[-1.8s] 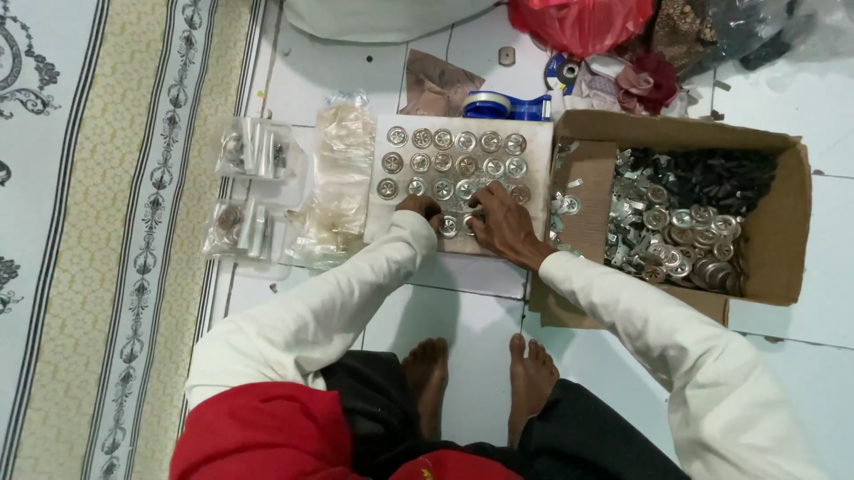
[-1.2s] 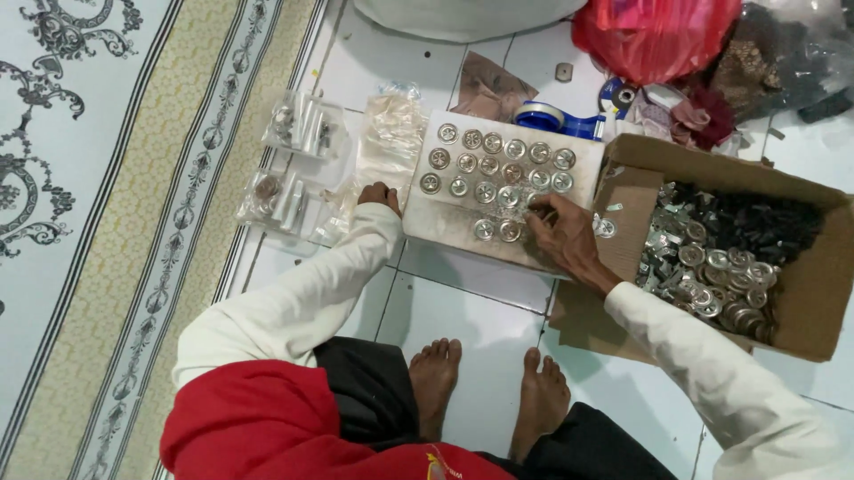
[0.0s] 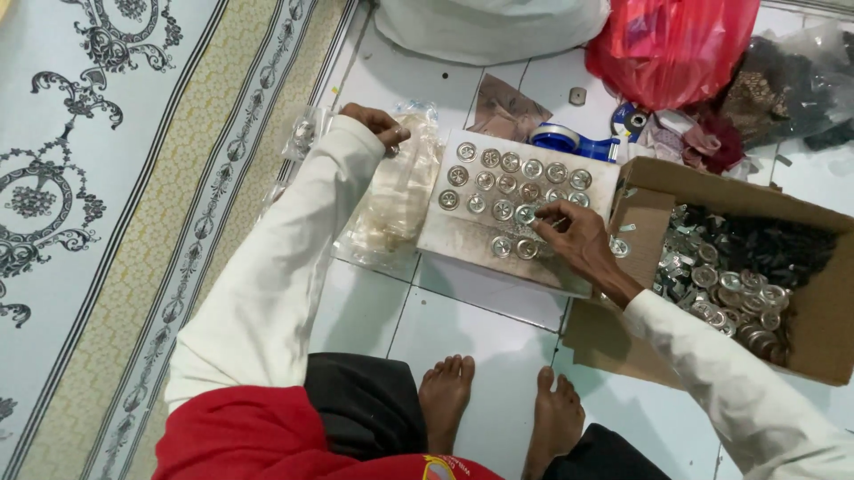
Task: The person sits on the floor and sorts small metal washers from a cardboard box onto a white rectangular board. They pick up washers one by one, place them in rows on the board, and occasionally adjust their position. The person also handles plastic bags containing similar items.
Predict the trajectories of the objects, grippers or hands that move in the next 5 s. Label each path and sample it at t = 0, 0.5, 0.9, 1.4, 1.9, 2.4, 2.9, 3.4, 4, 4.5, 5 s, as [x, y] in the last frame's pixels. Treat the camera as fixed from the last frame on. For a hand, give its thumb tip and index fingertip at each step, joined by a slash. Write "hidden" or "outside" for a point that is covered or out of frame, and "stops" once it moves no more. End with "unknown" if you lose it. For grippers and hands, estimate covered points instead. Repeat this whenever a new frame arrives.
small clear plastic bag: [404, 167] [478, 164] [495, 146] [501, 146] [493, 150] [488, 153] [520, 159] [531, 158] [524, 154] [509, 153] [507, 150]
round metal washer: [580, 179] [580, 179] [580, 179] [580, 179] [580, 179] [580, 179] hidden hidden [577, 181] [569, 170] [564, 151]
round metal washer: [555, 172] [555, 172] [555, 172] [555, 172] [555, 172] [555, 172] [555, 172] [555, 172] [555, 172] [553, 177] [566, 149]
left hand: [408, 137]/[405, 134] [488, 120]/[494, 125] [500, 115]/[499, 115] [487, 112]/[487, 106] [459, 135]/[465, 123] [476, 150]/[478, 137] [512, 144]/[512, 130] [508, 149]/[509, 144] [503, 145]/[506, 146] [487, 144]/[490, 144] [494, 135]/[491, 131]
right hand: [532, 225]/[535, 216] [475, 149]/[490, 128] [490, 141]/[500, 120] [507, 146]/[512, 137] [521, 148]/[523, 136] [501, 158]/[493, 156] [507, 168]/[508, 143] [519, 152]/[514, 136] [575, 185]/[580, 166] [552, 184]/[561, 158] [568, 150]/[574, 140]

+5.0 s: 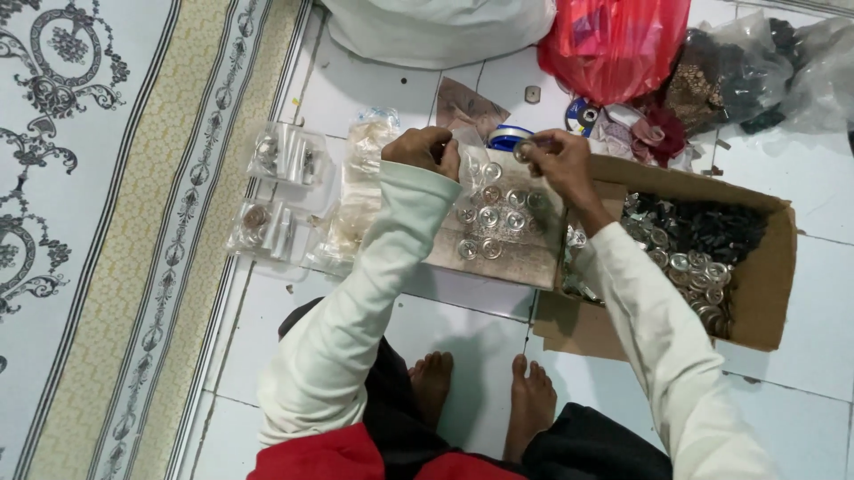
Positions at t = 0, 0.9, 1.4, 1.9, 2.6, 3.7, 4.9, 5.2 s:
small clear plastic bag: [467, 157] [455, 152] [456, 144] [457, 148] [449, 144] [450, 142] [439, 147] [446, 143]
round metal washer: hidden hidden hidden hidden [453, 161] hidden hidden [482, 85]
left hand: [454, 144]/[451, 140] [439, 127]/[441, 127] [433, 128]/[434, 127] [432, 130]/[432, 128] [421, 128]/[421, 126] [418, 119]/[420, 119] [406, 121]/[409, 121] [409, 120]/[412, 120]
right hand: [527, 150]/[531, 139] [537, 170]/[531, 159] [542, 198]/[537, 181] [490, 172]/[497, 149] [473, 170]/[474, 156] [470, 120]/[475, 109] [437, 154]/[437, 141] [477, 87]/[482, 75]

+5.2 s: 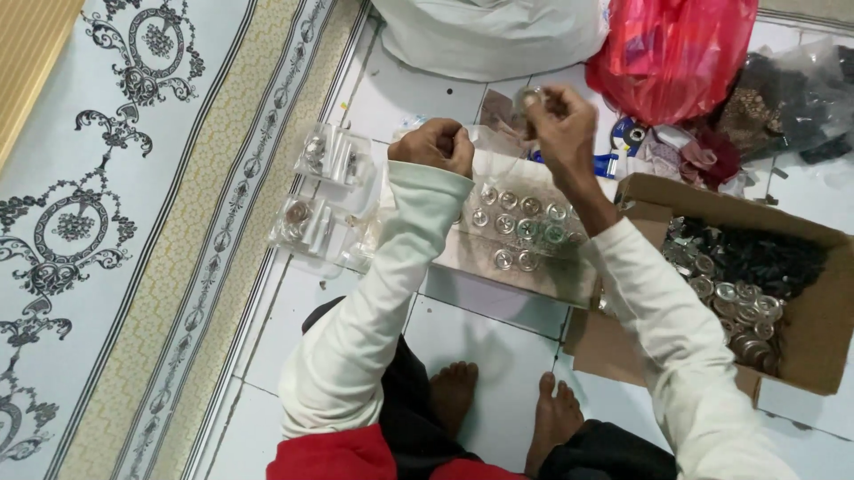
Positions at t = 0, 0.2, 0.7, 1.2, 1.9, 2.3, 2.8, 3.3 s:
round metal washer: [579, 212] [579, 212] [579, 212] [582, 204] [580, 197] [585, 186] hidden hidden
round metal washer: [556, 211] [556, 211] [556, 211] [556, 211] [556, 211] [556, 211] [559, 207] [567, 155]
right hand: [526, 104]/[532, 94] [539, 114]/[556, 98] [557, 124]/[562, 114] [575, 216]/[571, 199] [577, 211]/[575, 186] [574, 214]/[580, 186] [562, 216]/[551, 202] [564, 160]/[570, 145]

